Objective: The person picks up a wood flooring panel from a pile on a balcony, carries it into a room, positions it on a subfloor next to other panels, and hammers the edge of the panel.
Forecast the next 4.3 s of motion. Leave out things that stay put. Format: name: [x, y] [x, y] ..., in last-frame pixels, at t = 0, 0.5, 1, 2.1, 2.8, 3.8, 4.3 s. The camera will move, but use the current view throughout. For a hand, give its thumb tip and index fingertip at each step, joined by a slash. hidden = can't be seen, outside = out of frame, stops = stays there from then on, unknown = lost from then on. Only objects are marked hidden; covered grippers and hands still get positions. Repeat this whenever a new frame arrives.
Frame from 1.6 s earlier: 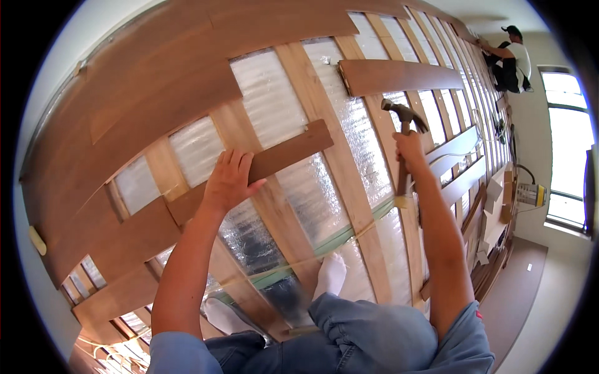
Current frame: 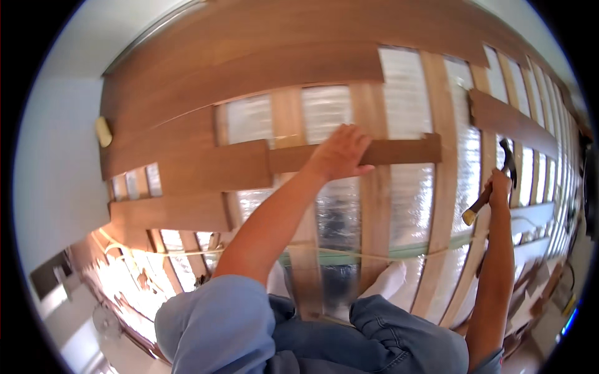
claw hammer: [497, 180] [477, 183] [469, 183] [480, 181] [469, 185] [480, 184] [444, 186]
left hand: [370, 165]/[366, 137] [369, 167]/[365, 140] [366, 165]/[361, 140] [357, 164]/[356, 139] [355, 165]/[353, 140] [350, 166]/[353, 143] [348, 164]/[351, 140]
right hand: [492, 169]/[491, 175] [473, 174]/[475, 177] [466, 181]/[467, 181] [470, 175]/[472, 173] [456, 186]/[457, 185] [476, 173]/[473, 176] [437, 178]/[437, 178]

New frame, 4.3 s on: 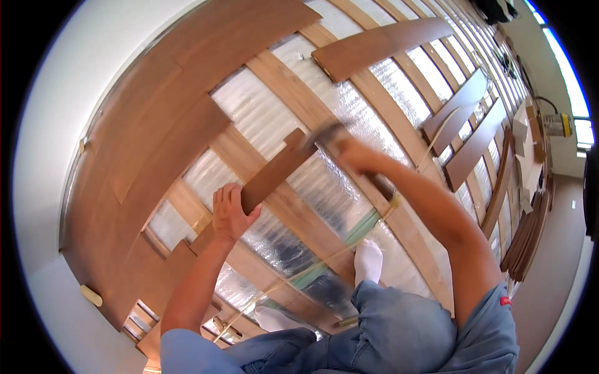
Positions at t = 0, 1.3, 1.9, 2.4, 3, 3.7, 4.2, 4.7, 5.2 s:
claw hammer: [348, 155] [386, 124] [364, 139] [372, 131] [379, 131] [384, 124] [373, 138] [362, 138] [370, 136]
narrow notched wood strip: [251, 194] [250, 197] [246, 203] [243, 203] [243, 205] [242, 206] [239, 207] stops
left hand: [256, 205]/[242, 187] [259, 208]/[243, 188] [261, 210]/[245, 194] [255, 209]/[239, 192] [256, 206]/[238, 194] [256, 208]/[239, 193] [253, 210]/[236, 195] stops
right hand: [336, 156]/[338, 153] [370, 126]/[371, 126] [357, 144]/[360, 141] [357, 138]/[365, 136] [365, 129]/[369, 130] [368, 122]/[373, 122] [360, 137]/[363, 136] [354, 144]/[358, 140] [358, 140]/[364, 136]

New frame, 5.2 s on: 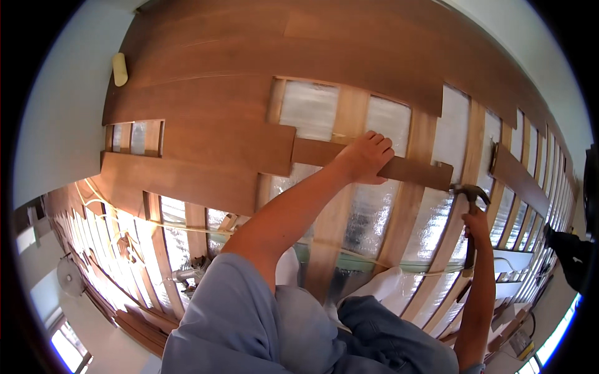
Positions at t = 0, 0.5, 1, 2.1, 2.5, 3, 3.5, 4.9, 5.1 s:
claw hammer: [473, 221] [480, 222] [466, 229] [458, 220] [466, 222] [473, 220] [477, 227] [455, 216] [468, 222]
narrow notched wood strip: [376, 165] [375, 164] [378, 166] [373, 171] [371, 173] [370, 170] [369, 172] stops
wide brown flooring panel: [226, 143] [225, 144] [225, 144] [225, 144] [222, 144] [213, 143] stops
left hand: [383, 177]/[387, 154] [383, 178]/[385, 156] [389, 178]/[390, 157] [373, 184]/[383, 162] [376, 186]/[382, 165] [374, 185]/[380, 165] [376, 185]/[381, 164] [362, 184]/[370, 162] [366, 182]/[373, 160]
right hand: [465, 214]/[470, 216] [471, 212]/[474, 214] [460, 219]/[464, 221] [455, 215]/[456, 215] [461, 218]/[463, 220] [466, 213]/[469, 215] [471, 214]/[471, 218] [455, 217]/[456, 213] [462, 217]/[464, 215]

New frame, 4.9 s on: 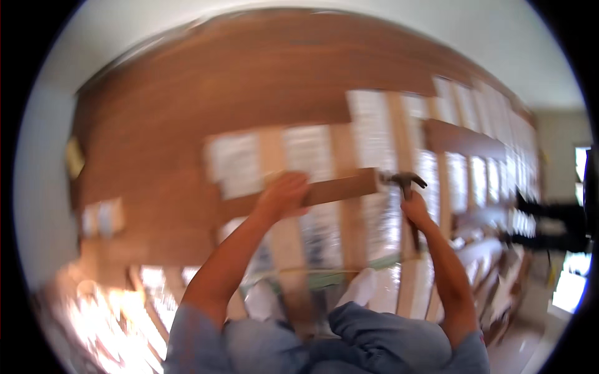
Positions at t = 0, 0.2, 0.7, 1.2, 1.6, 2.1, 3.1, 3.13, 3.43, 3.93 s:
claw hammer: [410, 202] [424, 202] [430, 202] [419, 210] [425, 205] [419, 206] [405, 206] [403, 208] [423, 202] [405, 210]
right hand: [410, 203]/[409, 199] [417, 200]/[417, 197] [418, 194]/[420, 196] [410, 204]/[409, 198] [412, 198]/[412, 196] [409, 199]/[409, 201] [409, 200]/[411, 202] [406, 203]/[408, 204] [412, 196]/[414, 198] [399, 207]/[402, 206]

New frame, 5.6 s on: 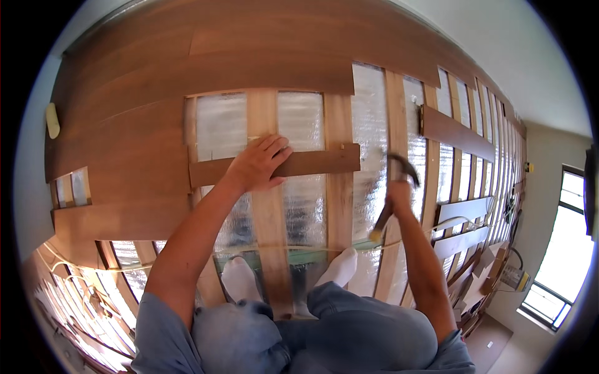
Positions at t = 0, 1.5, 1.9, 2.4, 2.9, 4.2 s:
claw hammer: [394, 193] [389, 185] [385, 187] [382, 186] [385, 190] [394, 190]
right hand: [392, 184]/[394, 187] [381, 183]/[384, 182] [378, 185]/[381, 186] [373, 184]/[377, 183] [377, 183]/[381, 187] [380, 180]/[384, 182]

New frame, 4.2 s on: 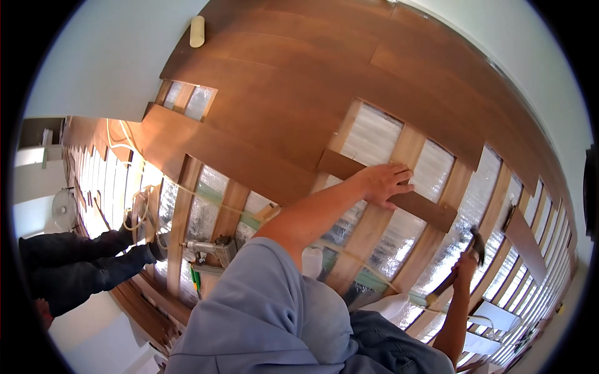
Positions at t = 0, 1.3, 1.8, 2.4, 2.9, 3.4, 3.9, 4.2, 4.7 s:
claw hammer: [462, 266] [442, 271] [442, 270] [440, 270] [439, 273] [469, 271] [468, 266] [464, 266] [475, 268]
narrow notched wood strip: [391, 192] [414, 194] [408, 197] [402, 199] [393, 187] stops
left hand: [394, 206]/[412, 187] [417, 211]/[429, 194] [424, 207]/[424, 204] [418, 214]/[431, 207] [402, 202]/[422, 196] [401, 205]/[417, 185] stops
right hand: [457, 252]/[459, 255] [440, 261]/[440, 264] [440, 260]/[439, 263] [439, 261]/[439, 266] [439, 262]/[438, 266] [468, 259]/[467, 264] [467, 256]/[464, 258] [461, 255]/[461, 259] [472, 255]/[471, 259]

